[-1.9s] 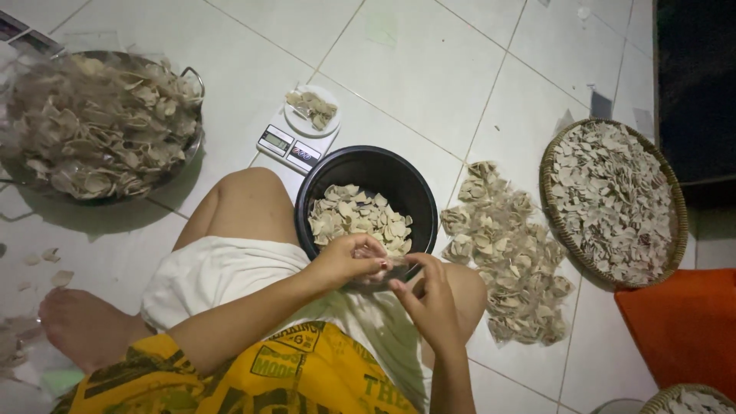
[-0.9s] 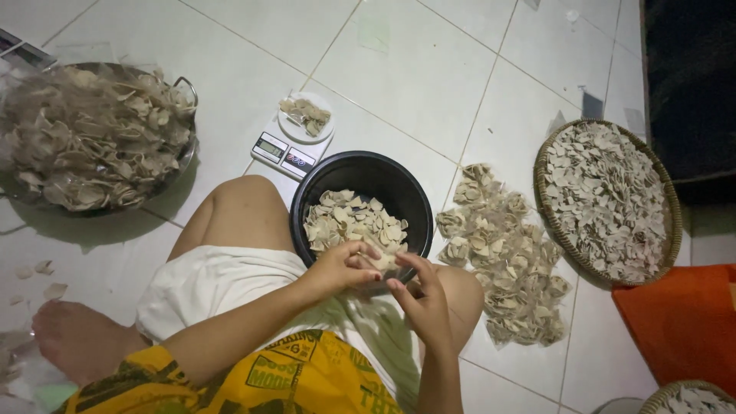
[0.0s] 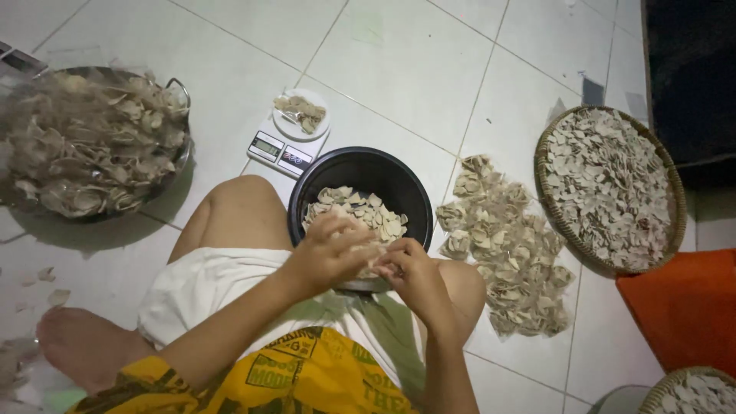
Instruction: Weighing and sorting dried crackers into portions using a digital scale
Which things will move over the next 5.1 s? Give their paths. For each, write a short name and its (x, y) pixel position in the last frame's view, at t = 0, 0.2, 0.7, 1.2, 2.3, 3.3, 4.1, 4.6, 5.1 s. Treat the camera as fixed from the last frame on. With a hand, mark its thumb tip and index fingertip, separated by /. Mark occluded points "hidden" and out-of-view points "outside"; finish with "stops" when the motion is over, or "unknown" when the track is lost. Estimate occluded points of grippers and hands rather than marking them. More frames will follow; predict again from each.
metal spoon: hidden hidden (440, 213) (393, 212) (417, 183) (379, 208) (400, 204) (375, 182) (407, 205)
small clear plastic bag: (370, 269) (368, 269) (347, 219) (337, 201) (350, 186) (337, 182) (332, 173) (345, 186) (338, 179)
left hand: (373, 262)/(379, 249) (373, 266)/(373, 254) (335, 229)/(343, 224) (324, 213)/(326, 208) (346, 199)/(345, 195) (334, 195)/(337, 191) (329, 188)/(329, 188) (346, 202)/(346, 198) (341, 197)/(341, 193)
right hand: (377, 269)/(380, 265) (376, 271)/(379, 265) (450, 202)/(442, 203) (405, 199)/(397, 204) (458, 177)/(446, 182) (397, 203)/(390, 203) (426, 202)/(416, 201) (393, 177)/(389, 180) (423, 203)/(416, 201)

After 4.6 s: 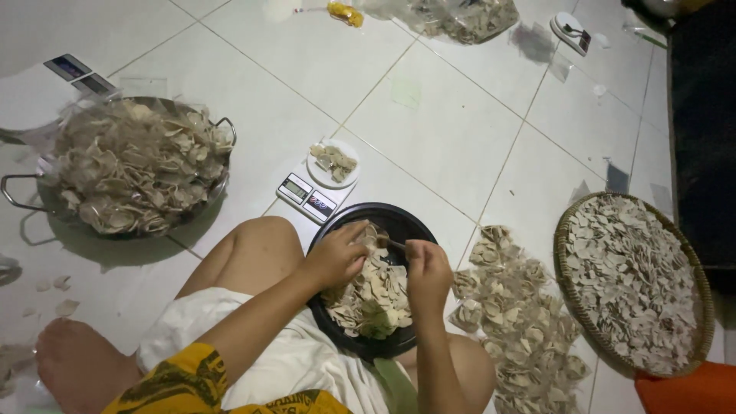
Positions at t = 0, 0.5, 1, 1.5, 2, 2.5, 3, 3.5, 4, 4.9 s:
metal spoon: (398, 245) (424, 268) (390, 264) (384, 258) (427, 245) (428, 251) (390, 264) (392, 259) (410, 259) (429, 252)
small clear plastic bag: (367, 241) (361, 233) (356, 227) (350, 221) (365, 231) (365, 233) (354, 221) (352, 217) (356, 225) (367, 235)
left hand: (365, 258)/(365, 254) (361, 251)/(362, 247) (356, 240)/(359, 237) (348, 234)/(351, 232) (364, 250)/(367, 247) (363, 254)/(365, 251) (349, 233)/(353, 232) (349, 232)/(352, 231) (355, 241)/(357, 240) (367, 253)/(370, 250)
right hand: (416, 243)/(412, 244) (440, 268)/(433, 265) (405, 262)/(396, 261) (410, 257)/(402, 255) (463, 246)/(451, 247) (444, 255)/(437, 253) (410, 260)/(403, 257) (414, 260)/(405, 256) (437, 264)/(427, 260) (453, 262)/(444, 259)

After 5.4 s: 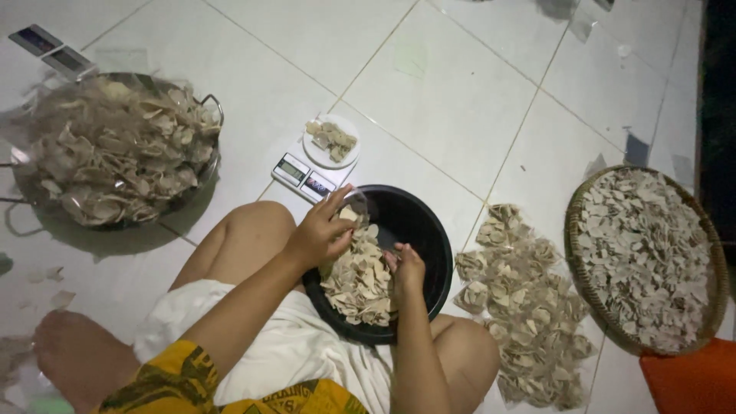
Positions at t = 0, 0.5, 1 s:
metal spoon: (391, 251) (390, 243) (432, 243)
left hand: (352, 229)/(356, 226) (348, 227)/(353, 226) (363, 240)/(365, 237)
right hand: (406, 246)/(397, 245) (414, 243)/(404, 240) (468, 249)/(453, 247)

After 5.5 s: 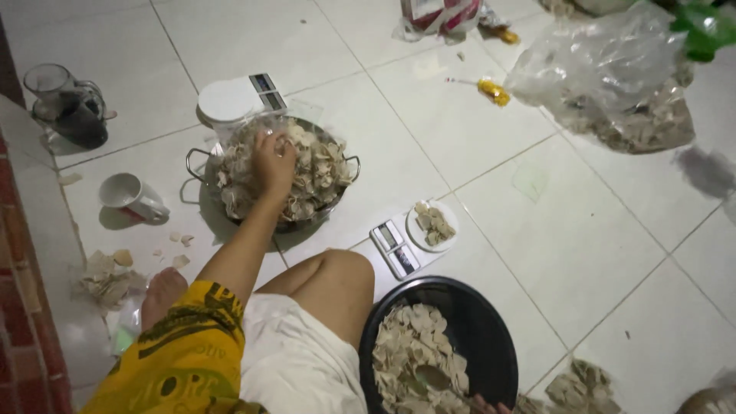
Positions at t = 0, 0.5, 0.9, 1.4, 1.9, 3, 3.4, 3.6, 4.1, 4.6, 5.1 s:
small clear plastic bag: (285, 140) (306, 142) hidden hidden hidden hidden hidden hidden hidden hidden hidden
small clear plastic bag: hidden hidden hidden outside outside (420, 386) (358, 330) (393, 302) (444, 357) (431, 394) (415, 365)
white cloth: (297, 362) (297, 362) (297, 362) (297, 362) (297, 362) (344, 410) (340, 407) (349, 400) (352, 386) (344, 401) (343, 407)
left hand: (290, 145)/(286, 133) (289, 194)/(293, 184) (358, 234)/(368, 229) (421, 330)/(433, 327) outside (408, 377)/(416, 373) (345, 329)/(363, 310) (378, 297)/(387, 286) (424, 347)/(437, 347) (422, 398)/(432, 398) (408, 358)/(415, 355)

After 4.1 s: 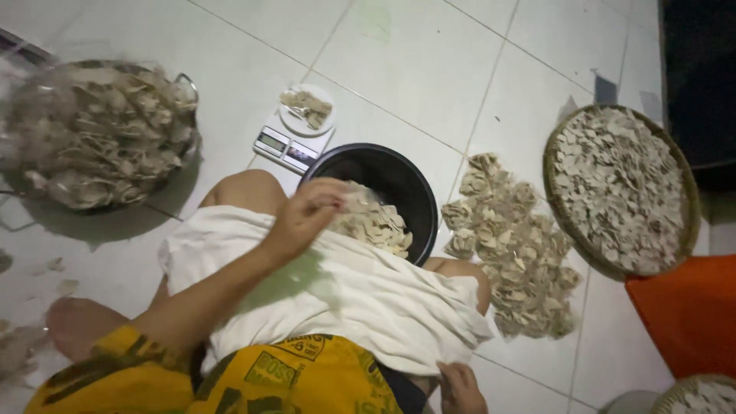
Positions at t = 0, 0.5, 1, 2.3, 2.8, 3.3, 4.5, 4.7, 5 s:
small clear plastic bag: (354, 204) (370, 243) (348, 231) (371, 235) (370, 242) (367, 244) (365, 226) (364, 216) (361, 216)
white cloth: (322, 287) (313, 297) (316, 300) (310, 306) stops
left hand: (335, 206)/(345, 199) (365, 250)/(373, 246) (339, 230)/(345, 225) (365, 225)/(364, 225) (366, 227)/(365, 228) (362, 226)/(363, 212) (348, 219)/(337, 190) (352, 222)/(339, 183) (356, 226)/(355, 191)
right hand: (441, 373)/(439, 361) (428, 302)/(420, 280) (359, 320)/(361, 316) (383, 234)/(391, 211) (377, 238)/(381, 220) (373, 232)/(379, 228) (378, 231)/(389, 207) (374, 232)/(387, 208) (371, 231)/(376, 214)

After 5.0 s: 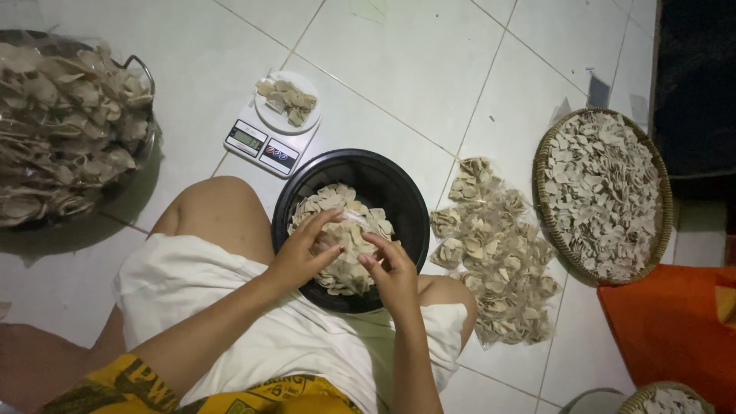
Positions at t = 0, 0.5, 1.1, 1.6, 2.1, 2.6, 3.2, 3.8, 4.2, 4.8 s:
metal spoon: hidden (368, 272) (378, 268) (378, 265) (408, 262) (394, 240) (385, 229) (376, 229) (371, 230) (382, 226)
small clear plastic bag: (348, 239) (344, 255) (348, 255) (351, 266) (343, 244) (336, 225) (333, 225) (328, 214) (326, 217) (320, 193)
left hand: (343, 250)/(343, 212) (337, 253)/(335, 247) (334, 259)/(332, 256) (344, 271)/(339, 268) (332, 250)/(330, 246) (318, 229)/(311, 235) (315, 224)/(314, 222) (312, 223)/(313, 222) (308, 219)/(309, 214) (302, 200)/(301, 196)
right hand: (359, 256)/(365, 237) (354, 276)/(352, 265) (363, 267)/(362, 259) (358, 260)/(360, 257) (417, 246)/(405, 241) (418, 230)/(410, 233) (401, 226)/(394, 227) (392, 220)/(384, 221) (388, 219)/(381, 219) (407, 218)/(396, 218)

